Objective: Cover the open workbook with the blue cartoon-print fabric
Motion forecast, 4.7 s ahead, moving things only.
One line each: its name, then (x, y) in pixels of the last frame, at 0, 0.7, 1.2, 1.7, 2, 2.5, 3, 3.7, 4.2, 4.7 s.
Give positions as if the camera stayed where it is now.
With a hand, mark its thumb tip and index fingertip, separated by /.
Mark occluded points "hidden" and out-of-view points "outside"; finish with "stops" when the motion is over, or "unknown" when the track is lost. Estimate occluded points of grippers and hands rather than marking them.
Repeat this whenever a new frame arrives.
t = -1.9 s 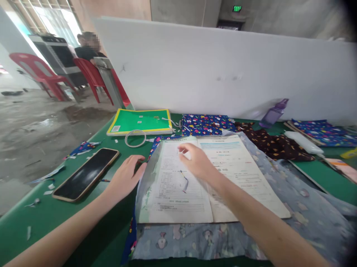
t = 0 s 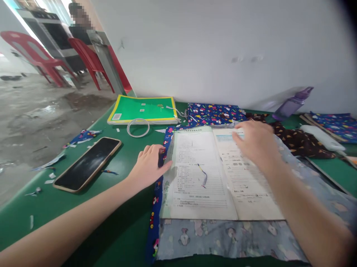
blue cartoon-print fabric: (237, 240) (221, 224) (219, 221) (223, 227) (224, 229) (226, 228) stops
left hand: (170, 161)/(165, 150) (158, 161)/(159, 153) (160, 162)/(161, 154) (160, 159)/(162, 151) (162, 158)/(162, 151) (162, 159)/(161, 152) (163, 160)/(162, 153) (164, 164)/(161, 165) stops
right hand: (235, 135)/(236, 130) (164, 167)/(163, 167) (164, 163)/(165, 163) (164, 163)/(165, 163) (165, 162)/(166, 162) (166, 164)/(166, 166) stops

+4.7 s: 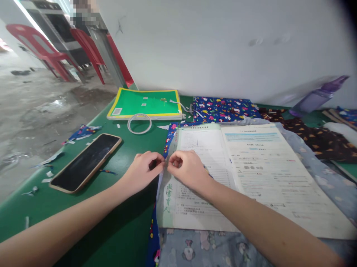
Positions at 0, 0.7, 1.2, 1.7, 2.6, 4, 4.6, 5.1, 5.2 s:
blue cartoon-print fabric: (242, 251) (242, 251) (243, 251) (244, 251) (244, 251) (245, 250) (243, 250) (248, 247) (246, 244)
white tape backing strip: hidden hidden hidden hidden hidden (168, 159) (171, 153) (210, 113) (220, 112)
left hand: (165, 163)/(164, 166) (165, 161)/(164, 167) (166, 162)/(165, 167) (166, 162)/(165, 167) (166, 162)/(165, 167) (165, 162)/(164, 167) (167, 163)/(165, 169) (162, 154)/(165, 150) (161, 152)/(164, 143)
right hand: (170, 165)/(171, 167) (170, 163)/(167, 167) (170, 164)/(166, 167) (170, 164)/(166, 168) (169, 168)/(166, 170) (171, 163)/(170, 165) (176, 155)/(174, 156) (218, 113)/(218, 115) (226, 112)/(225, 114)

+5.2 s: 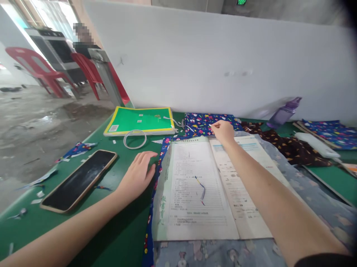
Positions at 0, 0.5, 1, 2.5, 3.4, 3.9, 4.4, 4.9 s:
left hand: (156, 165)/(158, 157) (176, 171)/(167, 152) (183, 178)/(171, 155) (182, 209)/(183, 181) (158, 170)/(161, 161) (159, 166)/(161, 161) unknown
right hand: (212, 127)/(211, 129) (188, 139)/(183, 132) (166, 149)/(165, 139) (176, 140)/(177, 129) (213, 137)/(207, 134) (212, 139)/(210, 141) stops

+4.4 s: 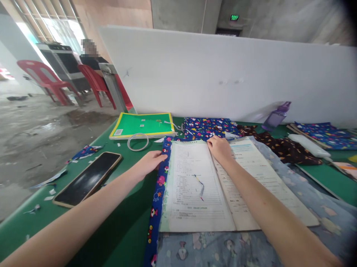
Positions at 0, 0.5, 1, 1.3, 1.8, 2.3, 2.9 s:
open workbook: (219, 183) (218, 184) (209, 178) (209, 180) (207, 181) (209, 179) (209, 179)
blue cartoon-print fabric: (237, 250) (238, 252) (222, 248) (223, 248) (222, 248) (214, 258) (220, 255)
right hand: (210, 142)/(208, 143) (210, 141)/(209, 142) (206, 138)/(205, 138) (204, 141)/(203, 141) (199, 155)/(199, 147) (188, 234)/(184, 199) (200, 225)/(193, 192)

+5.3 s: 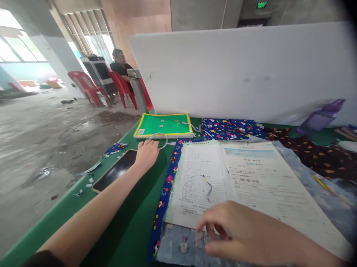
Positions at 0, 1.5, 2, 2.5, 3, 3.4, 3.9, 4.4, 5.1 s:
blue cartoon-print fabric: (192, 248) (192, 248) (192, 248) (192, 248) (192, 248) (192, 248) outside outside outside
thin white tape roll: (158, 141) (184, 165) (191, 170) (192, 177) (168, 140) (163, 152) stops
small piece of white tape: hidden hidden hidden hidden (197, 204) (198, 200) (190, 219) (187, 229) (177, 222)
left hand: (159, 148)/(160, 145) (188, 175)/(193, 171) (196, 185)/(199, 185) (196, 190)/(197, 193) (172, 153)/(174, 149) (174, 167)/(178, 159) (167, 237)/(162, 226) (152, 259)/(166, 245) (147, 243)/(163, 232)

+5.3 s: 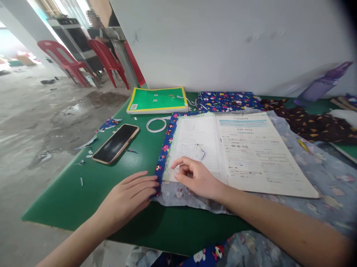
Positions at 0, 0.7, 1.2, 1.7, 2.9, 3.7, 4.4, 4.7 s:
blue cartoon-print fabric: (220, 208) (229, 194) (229, 195) (230, 193) (230, 194) stops
small piece of white tape: (174, 174) (157, 199) (163, 190) (162, 192) (158, 196) (160, 192) stops
left hand: (149, 196)/(158, 194) (149, 200)/(153, 202) (154, 198)/(158, 196) (153, 200)/(158, 188) (153, 199)/(158, 193) (148, 201)/(158, 198) (147, 198)/(157, 180) (143, 185)/(148, 172)
right hand: (178, 176)/(172, 170) (160, 196)/(161, 196) (169, 185)/(169, 189) (165, 192)/(164, 194) (162, 192)/(161, 188) (172, 200)/(173, 202) (165, 211)/(173, 201) (168, 200)/(170, 203)

